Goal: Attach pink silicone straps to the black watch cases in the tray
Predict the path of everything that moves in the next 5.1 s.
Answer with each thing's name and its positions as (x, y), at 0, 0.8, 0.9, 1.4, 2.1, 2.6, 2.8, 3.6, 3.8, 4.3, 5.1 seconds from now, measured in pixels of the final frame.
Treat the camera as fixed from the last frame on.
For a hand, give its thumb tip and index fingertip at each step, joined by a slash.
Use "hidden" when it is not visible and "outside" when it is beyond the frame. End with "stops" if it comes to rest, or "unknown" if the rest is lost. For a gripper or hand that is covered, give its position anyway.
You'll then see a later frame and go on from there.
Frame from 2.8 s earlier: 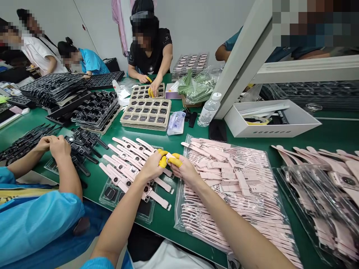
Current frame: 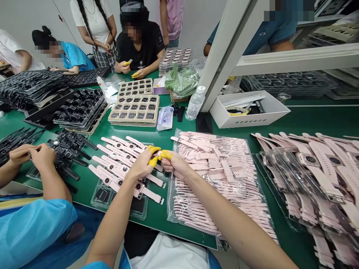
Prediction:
smartwatch with pink strap: (158, 155) (158, 155) (158, 154) (160, 153) (162, 154) (147, 149) (135, 166) (137, 208) stops
black watch case: hidden hidden hidden hidden hidden hidden hidden (112, 201) (113, 200) (113, 202) (158, 152)
pink silicone strap: hidden hidden hidden hidden hidden hidden hidden (184, 146) (186, 145) (186, 144) (167, 158)
left hand: (156, 157)/(160, 149) (155, 155)/(161, 146) (154, 156)/(163, 148) (156, 154)/(163, 148) (157, 155)/(163, 150) (137, 150)/(141, 140) (124, 162)/(127, 162) (117, 200)/(115, 199) (116, 205)/(114, 201) (111, 203)/(112, 207) (158, 155)/(165, 146)
right hand: (158, 152)/(161, 157) (156, 156)/(161, 159) (156, 157)/(160, 159) (160, 154)/(163, 156) (159, 154)/(162, 156) (158, 156)/(162, 161) (155, 172)/(156, 175) (165, 170)/(164, 167) (194, 148)/(198, 145) (192, 141)/(193, 138) (158, 156)/(164, 161)

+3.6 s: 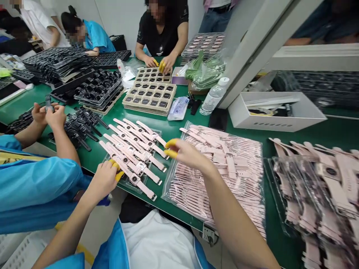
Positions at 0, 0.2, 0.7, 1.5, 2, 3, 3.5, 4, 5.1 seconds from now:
black watch case: (117, 171) (118, 171) (117, 172) (165, 137) (167, 137) (148, 127) (165, 138) stops
pink silicone strap: (192, 134) (194, 135) (194, 133) (173, 139) (173, 138) (158, 136) (168, 142) (169, 138) (172, 140)
left hand: (121, 172)/(120, 171) (120, 175)/(118, 173) (116, 173)/(116, 176) (164, 140)/(173, 132) (166, 138)/(174, 130) (152, 123)/(151, 126) (165, 142)/(173, 134) (164, 138)/(171, 132) (167, 141)/(174, 135)
right hand: (169, 153)/(168, 151) (202, 140)/(207, 138) (201, 132)/(203, 130) (165, 138)/(169, 145) (171, 134)/(174, 142) (165, 139)/(166, 150) (164, 138)/(169, 146) (167, 136)/(171, 141) (168, 137)/(170, 142)

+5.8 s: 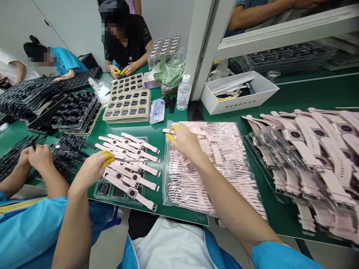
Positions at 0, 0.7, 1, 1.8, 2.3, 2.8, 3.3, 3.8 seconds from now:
black watch case: (111, 158) (117, 193) stops
pink silicone strap: (126, 158) (131, 202) stops
black watch case: (104, 188) (102, 187) (101, 187) (88, 174) (146, 146) (146, 147) stops
pink silicone strap: (169, 132) (176, 134) (176, 133) (153, 149) stops
left hand: (107, 160)/(114, 157) (104, 190)/(108, 192) (102, 187)/(101, 189) (96, 170)/(92, 169) (145, 151)/(150, 140) (145, 151)/(152, 142) (146, 149)/(152, 142) (147, 151)/(153, 146)
right hand: (167, 136)/(169, 135) (183, 136)/(187, 133) (179, 136)/(188, 135) (149, 145)/(153, 147) (145, 149)/(150, 154) stops

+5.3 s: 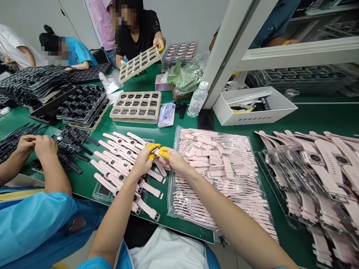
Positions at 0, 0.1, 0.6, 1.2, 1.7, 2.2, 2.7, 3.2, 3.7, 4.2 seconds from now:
smartwatch with pink strap: (137, 200) (137, 200) (137, 200) (137, 200) (137, 200) (137, 200) (137, 200) (120, 203) (296, 202) hidden
black watch case: (118, 196) (118, 196) (118, 196) (118, 196) (118, 196) (118, 196) (118, 196) (102, 191) hidden hidden
pink silicone strap: (135, 208) (135, 208) (135, 208) (135, 208) (135, 208) (135, 208) (135, 208) (113, 211) hidden hidden
black watch case: (154, 151) (154, 151) (158, 154) (153, 150) (119, 176) (99, 191) (99, 193) (83, 181) hidden hidden
pink silicone strap: (160, 161) (160, 161) (163, 158) (161, 152) (134, 178) (113, 198) (112, 201) (95, 193) hidden hidden
clear tray of pink watches: (123, 170) (123, 170) (123, 170) (123, 170) (123, 170) (123, 170) (133, 168) (117, 168) (317, 152) outside
left hand: (153, 153)/(161, 146) (153, 152)/(160, 145) (157, 157)/(161, 149) (151, 153)/(155, 139) (107, 174)/(109, 173) (96, 183)/(96, 185) (106, 219)/(113, 211) (101, 208)/(101, 198) (279, 180)/(252, 176) (340, 190)/(326, 188)
right hand: (156, 152)/(160, 155) (156, 152)/(160, 155) (158, 153)/(163, 155) (157, 152)/(159, 155) (139, 180)/(140, 181) (116, 201)/(121, 197) (141, 141)/(145, 143) (148, 132)/(151, 135) outside outside

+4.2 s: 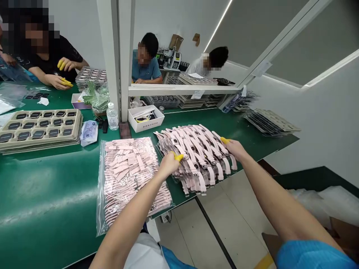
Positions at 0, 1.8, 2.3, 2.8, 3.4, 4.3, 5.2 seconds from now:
clear tray of pink watches: (196, 147) (170, 138) stops
beige tray stack of watch cases: (38, 129) (33, 124) (35, 140) (32, 178) (42, 211) (37, 206) (37, 206)
black watch case: hidden hidden hidden (48, 143) (73, 164) (82, 154) (97, 166)
left hand: (181, 157)/(178, 158) (38, 124)/(36, 133) outside outside outside (85, 160)/(86, 157) (92, 171)/(105, 162)
right hand: (223, 144)/(221, 143) (148, 176)/(140, 171) (153, 184)/(142, 177) (140, 176)/(134, 169) (130, 151)/(131, 150) (100, 156)/(102, 164) (96, 168)/(101, 173)

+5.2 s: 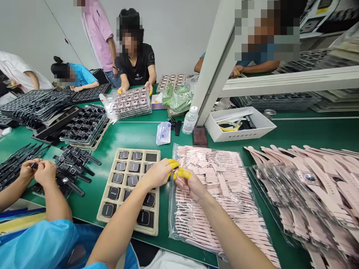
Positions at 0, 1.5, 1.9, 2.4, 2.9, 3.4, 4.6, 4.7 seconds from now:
clear tray of pink watches: (317, 176) (317, 176) (317, 176) (317, 176) (317, 176) outside outside outside
black watch case: (173, 168) (176, 167) (175, 170) (167, 158) (160, 151) (165, 153) (163, 151) (162, 152)
pink silicone strap: (178, 173) (181, 173) (179, 174) (179, 172) (174, 165) (177, 170) stops
stack of clear trays with pink watches: (309, 198) (309, 198) (309, 198) (309, 198) (309, 198) outside outside outside
left hand: (168, 171)/(180, 166) (173, 171)/(182, 164) (173, 173)/(178, 169) (173, 159)/(170, 156) (167, 152)/(160, 149) (173, 156)/(166, 151) (171, 155)/(164, 151) (170, 154)/(164, 151)
right hand: (175, 171)/(177, 177) (178, 168)/(180, 172) (176, 171)/(179, 174) (177, 161)/(174, 171) (184, 167)/(181, 164) (256, 205)/(258, 194) (315, 160)/(319, 156) (292, 157)/(293, 152)

